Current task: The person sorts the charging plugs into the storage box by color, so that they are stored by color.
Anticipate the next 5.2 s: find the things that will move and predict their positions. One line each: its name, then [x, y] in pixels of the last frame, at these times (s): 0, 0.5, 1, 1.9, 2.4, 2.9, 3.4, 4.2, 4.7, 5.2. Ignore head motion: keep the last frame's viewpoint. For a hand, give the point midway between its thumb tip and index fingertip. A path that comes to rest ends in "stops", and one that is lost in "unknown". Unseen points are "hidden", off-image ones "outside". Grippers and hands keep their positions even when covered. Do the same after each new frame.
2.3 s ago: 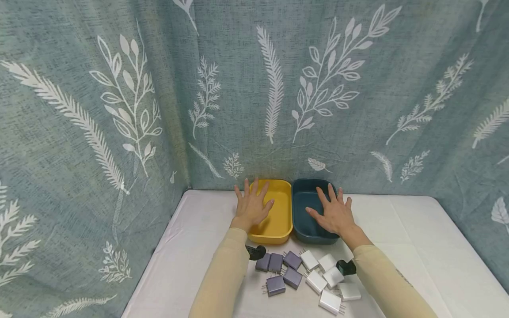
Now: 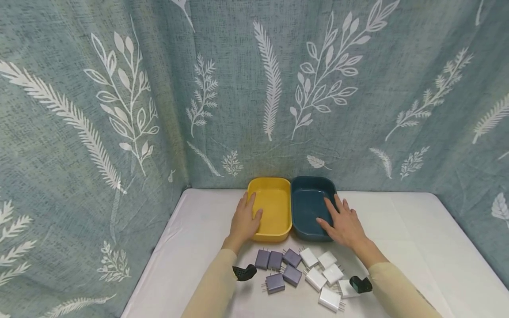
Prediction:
left hand: [248, 199] [241, 203] [236, 209] [235, 216] stops
right hand: [310, 207] [313, 212] [318, 219] [324, 237] [324, 242] [323, 249] [327, 262] [335, 274] [338, 278] [338, 277]

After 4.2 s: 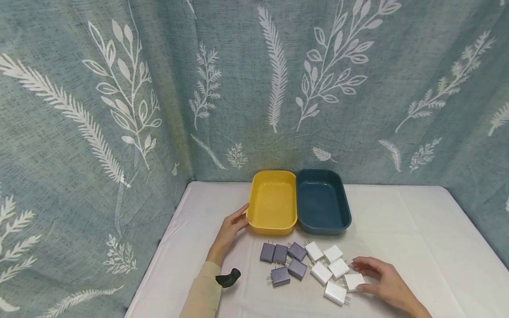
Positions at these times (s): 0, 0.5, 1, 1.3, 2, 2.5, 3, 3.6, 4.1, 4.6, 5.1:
white charging plug: [354, 282] [354, 282] [354, 282] [354, 282] [355, 282] [357, 283] [358, 279] [357, 275] [347, 268] [336, 261] [329, 257]
right hand: [341, 268] [343, 272] [344, 272] [345, 272] [346, 274] [348, 274] [350, 271] [349, 268] [339, 261] [330, 254] [323, 251]

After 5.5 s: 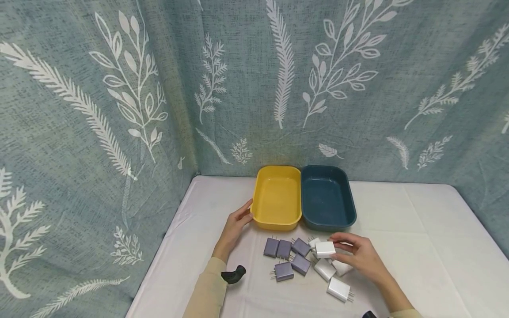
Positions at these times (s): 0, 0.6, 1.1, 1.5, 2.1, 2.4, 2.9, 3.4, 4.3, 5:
white charging plug: [325, 249] [320, 248] [314, 244] [310, 239] [302, 234] [299, 231] [294, 228] [289, 225] [285, 219] [283, 217]
right hand: [319, 243] [315, 241] [308, 239] [304, 235] [297, 230] [294, 228] [289, 225] [284, 222] [281, 216] [278, 213]

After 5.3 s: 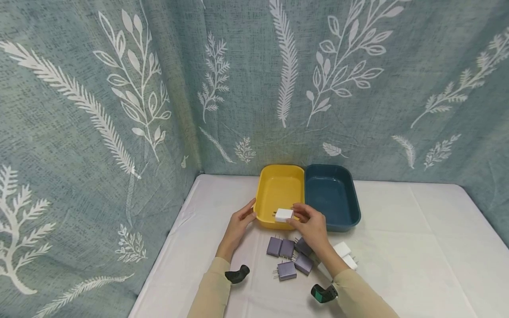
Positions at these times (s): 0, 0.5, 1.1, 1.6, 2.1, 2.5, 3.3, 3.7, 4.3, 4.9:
right hand: [279, 212] [276, 210] [278, 207] [283, 210] [288, 212] [295, 215] [306, 220] [315, 224] [322, 229] [328, 234]

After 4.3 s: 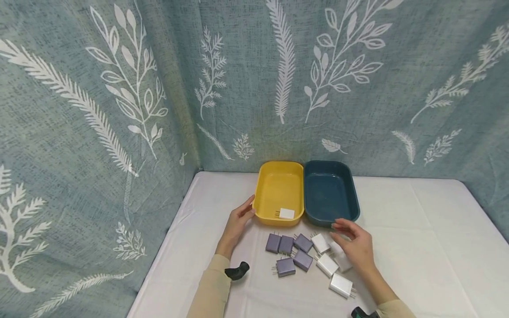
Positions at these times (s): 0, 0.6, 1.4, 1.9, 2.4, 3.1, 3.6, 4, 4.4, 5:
white charging plug: [336, 247] [336, 247] [336, 247] [339, 245] [338, 245] [339, 243] [338, 240] [335, 237] [327, 235] [318, 236]
right hand: [320, 225] [326, 231] [325, 237] [326, 238] [326, 240] [328, 238] [327, 235] [323, 233] [316, 231] [307, 231]

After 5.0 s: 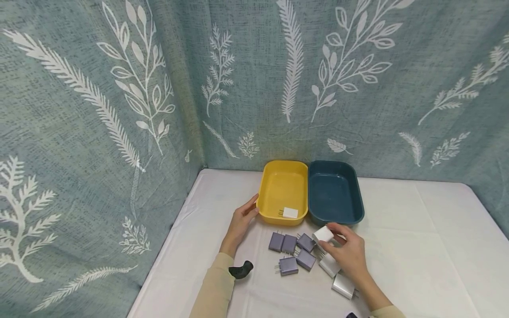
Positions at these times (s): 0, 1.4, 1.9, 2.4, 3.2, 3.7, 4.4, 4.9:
white charging plug: [324, 235] [303, 222] [299, 215] [295, 211] [293, 202] [295, 196] [295, 189] [295, 190]
right hand: [311, 231] [291, 218] [287, 212] [283, 208] [281, 199] [283, 193] [284, 187] [288, 183]

